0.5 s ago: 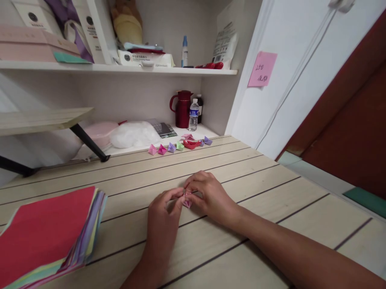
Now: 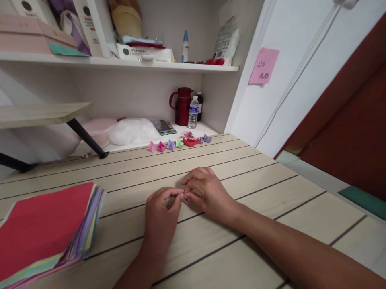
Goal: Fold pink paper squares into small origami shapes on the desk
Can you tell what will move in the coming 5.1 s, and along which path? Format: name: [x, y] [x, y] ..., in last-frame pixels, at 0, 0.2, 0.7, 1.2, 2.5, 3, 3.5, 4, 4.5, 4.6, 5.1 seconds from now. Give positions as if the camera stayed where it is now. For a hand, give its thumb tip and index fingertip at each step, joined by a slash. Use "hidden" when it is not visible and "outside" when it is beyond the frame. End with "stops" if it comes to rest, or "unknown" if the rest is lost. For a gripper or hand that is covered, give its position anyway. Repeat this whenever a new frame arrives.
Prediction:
right hand: [182, 195]/[186, 196] [183, 194]/[186, 199] [182, 190]/[185, 197] [184, 190]/[186, 197] [182, 197]/[185, 200] [182, 200]/[186, 198] [189, 202]/[187, 195] [193, 203]/[190, 198] [191, 198]/[188, 198] [191, 197]/[189, 198] [190, 194]/[191, 197]

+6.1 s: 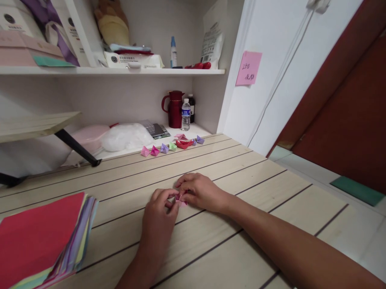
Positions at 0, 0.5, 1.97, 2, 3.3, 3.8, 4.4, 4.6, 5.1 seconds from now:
left hand: [176, 201]/[178, 195] [179, 205]/[179, 203] [174, 208]/[177, 207] [174, 208]/[177, 207] [172, 212]/[179, 204] [174, 209]/[175, 209] [173, 208]/[174, 208] stops
right hand: [182, 198]/[180, 200] [180, 201]/[180, 201] [184, 199]/[180, 202] [184, 199]/[181, 203] [188, 203]/[187, 199] [191, 200]/[189, 207] [183, 202]/[185, 200] [181, 200]/[185, 199] [181, 200]/[183, 198]

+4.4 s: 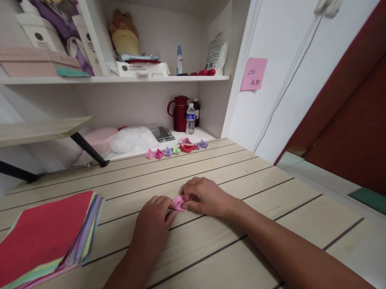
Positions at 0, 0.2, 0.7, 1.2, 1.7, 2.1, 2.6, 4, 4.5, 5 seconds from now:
pink folded origami paper: [179, 203] [179, 203] [176, 202] [181, 203] [183, 203] [183, 204] [181, 202] [180, 195] [177, 202] [177, 204]
left hand: [175, 211]/[175, 211] [173, 210]/[173, 210] [174, 210]/[174, 213] [171, 214]/[179, 209] [174, 209]/[179, 211] [175, 210]/[178, 214] [174, 213]/[177, 212] [164, 202]/[169, 194] [167, 208]/[171, 197] [172, 208]/[174, 204]
right hand: [184, 206]/[186, 203] [183, 204]/[186, 202] [183, 203]/[184, 201] [188, 207]/[184, 206] [190, 205]/[185, 209] [190, 205]/[190, 207] [191, 207]/[185, 199] [193, 191]/[190, 186] [187, 204]/[178, 194] [184, 206]/[175, 201]

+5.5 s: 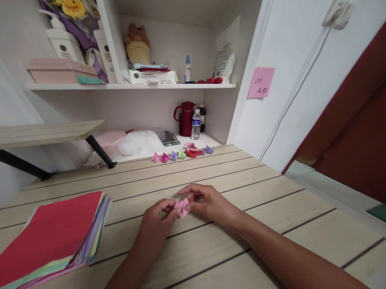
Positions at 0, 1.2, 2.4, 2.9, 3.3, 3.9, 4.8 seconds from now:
pink folded origami paper: [182, 207] [176, 199] [164, 200] [176, 207] [171, 202] [173, 205] [175, 213]
left hand: [181, 208]/[183, 209] [175, 199]/[176, 204] [166, 195]/[168, 200] [172, 198]/[177, 212] [167, 195]/[173, 198] [172, 197]/[177, 198] [175, 198]/[182, 206]
right hand: [184, 209]/[179, 195] [179, 204]/[178, 197] [182, 195]/[175, 205] [176, 215]/[181, 221] [176, 207]/[176, 194] [184, 209]/[171, 197] [183, 208]/[174, 204]

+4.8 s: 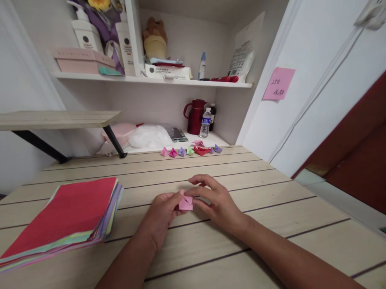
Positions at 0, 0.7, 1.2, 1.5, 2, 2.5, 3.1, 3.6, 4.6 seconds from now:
pink folded origami paper: [186, 203] [198, 180] [194, 188] [195, 191] [194, 230] outside outside outside outside
left hand: [187, 188]/[192, 197] [186, 188]/[186, 190] [192, 196]/[187, 185] [191, 198]/[193, 194] [160, 209]/[164, 207] outside outside outside outside
right hand: [194, 199]/[186, 195] [198, 185]/[199, 185] [196, 193]/[197, 193] [195, 194]/[197, 195] [197, 223]/[198, 230] outside outside outside [217, 288]/outside

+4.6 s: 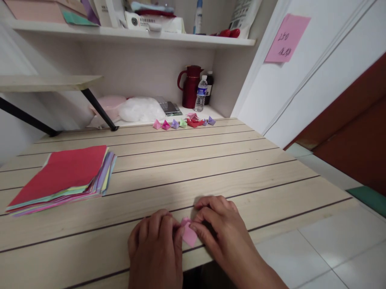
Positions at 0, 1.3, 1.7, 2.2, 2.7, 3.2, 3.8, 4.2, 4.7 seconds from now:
pink folded origami paper: [189, 233] [187, 226] [183, 166] [172, 148] [171, 153] [172, 157] [168, 150] [170, 154] [171, 156]
left hand: [178, 226]/[179, 229] [178, 233]/[175, 229] [160, 194]/[159, 195] [154, 141]/[163, 145] [168, 150]/[169, 160] [171, 154]/[171, 164] [170, 153]/[171, 156] [168, 155]/[167, 158] [170, 154]/[172, 157]
right hand: [193, 221]/[196, 227] [200, 227]/[187, 219] [184, 171]/[191, 169] [173, 150]/[175, 152] [171, 149]/[175, 156] [170, 152]/[181, 161] [169, 149]/[176, 159] [175, 151]/[174, 146] [173, 150]/[178, 157]

